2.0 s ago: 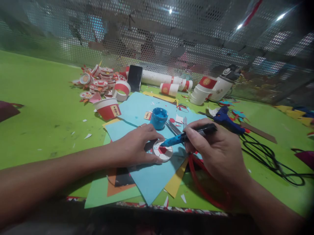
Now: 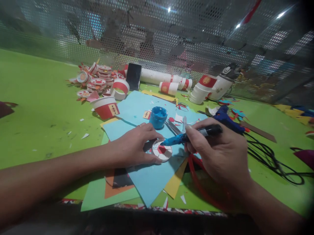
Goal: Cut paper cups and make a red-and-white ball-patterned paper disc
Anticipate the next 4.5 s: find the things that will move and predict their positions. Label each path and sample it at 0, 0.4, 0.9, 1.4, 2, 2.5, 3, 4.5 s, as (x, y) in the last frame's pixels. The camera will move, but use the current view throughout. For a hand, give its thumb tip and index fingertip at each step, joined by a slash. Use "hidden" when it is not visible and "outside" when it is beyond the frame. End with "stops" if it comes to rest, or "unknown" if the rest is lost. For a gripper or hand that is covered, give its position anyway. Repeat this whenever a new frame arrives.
black marker coated in blue paint: (190, 136) (185, 137) (184, 137) (183, 139) (205, 133) (205, 126) (213, 110) (189, 100)
right hand: (188, 128)/(191, 137) (181, 132)/(185, 138) (178, 134)/(183, 140) (176, 135)/(184, 144) (203, 121)/(205, 134) (210, 115)/(205, 122) (231, 105)/(222, 105) (189, 94)/(187, 101)

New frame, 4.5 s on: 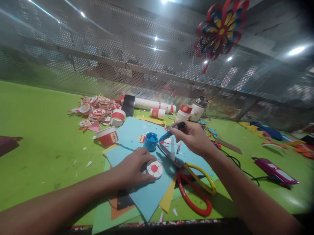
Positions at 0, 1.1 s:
black marker coated in blue paint: (172, 132) (180, 144)
right hand: (171, 129)/(170, 132) (184, 139)/(183, 139)

